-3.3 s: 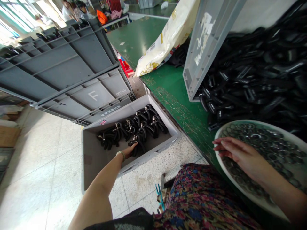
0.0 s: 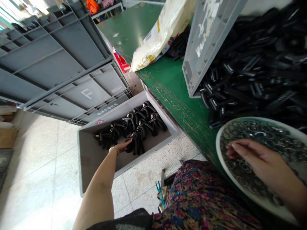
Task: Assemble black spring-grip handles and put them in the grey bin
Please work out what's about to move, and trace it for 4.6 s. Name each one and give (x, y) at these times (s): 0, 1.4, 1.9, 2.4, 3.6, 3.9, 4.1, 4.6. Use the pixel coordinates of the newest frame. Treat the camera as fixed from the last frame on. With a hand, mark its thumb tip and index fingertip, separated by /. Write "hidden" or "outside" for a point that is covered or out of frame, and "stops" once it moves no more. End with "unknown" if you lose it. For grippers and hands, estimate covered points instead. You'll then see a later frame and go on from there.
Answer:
right hand: (234, 147)/(229, 146) (230, 153)/(226, 154) outside outside unknown

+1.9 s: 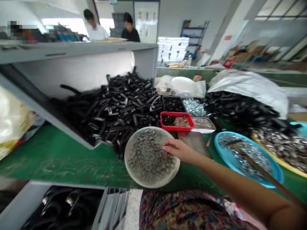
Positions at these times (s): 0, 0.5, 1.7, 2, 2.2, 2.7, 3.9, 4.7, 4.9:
small black knob: hidden hidden (194, 122) (194, 130) (200, 138) (228, 159) (233, 159) (209, 166) (210, 170)
silver bolt: hidden hidden (213, 114) (220, 132) (261, 184) (241, 160) (241, 162) (209, 163) (209, 164)
right hand: (165, 148)/(165, 151) (198, 111)/(198, 110) (213, 115)/(212, 116) (226, 132)/(223, 131) (261, 182)/(256, 180) (244, 161)/(241, 159) (241, 165)/(241, 162) (212, 160)/(206, 160) (210, 157)/(208, 160)

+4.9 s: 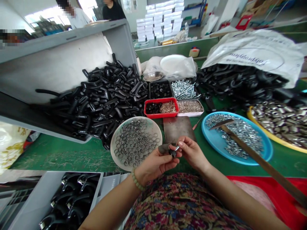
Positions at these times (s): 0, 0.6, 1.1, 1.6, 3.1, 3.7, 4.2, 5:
small black knob: (174, 154) (182, 140) (185, 145) hidden (199, 139) (193, 134) (187, 133) (190, 148)
silver bolt: (177, 148) (177, 136) (182, 138) (205, 134) (195, 135) (189, 129) (184, 127) (185, 143)
curved black plastic handle: hidden hidden hidden hidden hidden hidden (154, 125) (164, 139)
left hand: (174, 156)/(175, 149) (158, 135)/(157, 135) (154, 129)/(152, 130) (208, 137)/(205, 129) (184, 126)/(196, 131) (129, 106)/(130, 106) (160, 115)/(158, 109) (175, 126)/(181, 125)
right hand: (178, 142)/(179, 144) (182, 140)/(181, 138) (187, 148)/(182, 144) (214, 147)/(208, 138) (202, 138)/(199, 136) (197, 133)/(194, 130) (190, 137)/(184, 131) (194, 148)/(187, 145)

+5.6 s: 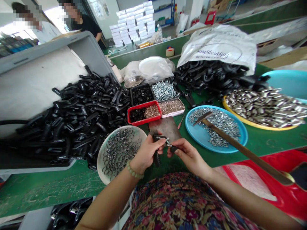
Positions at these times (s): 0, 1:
small metal spring: (167, 142) (161, 143)
right hand: (176, 150)/(171, 146) (163, 141)/(166, 138)

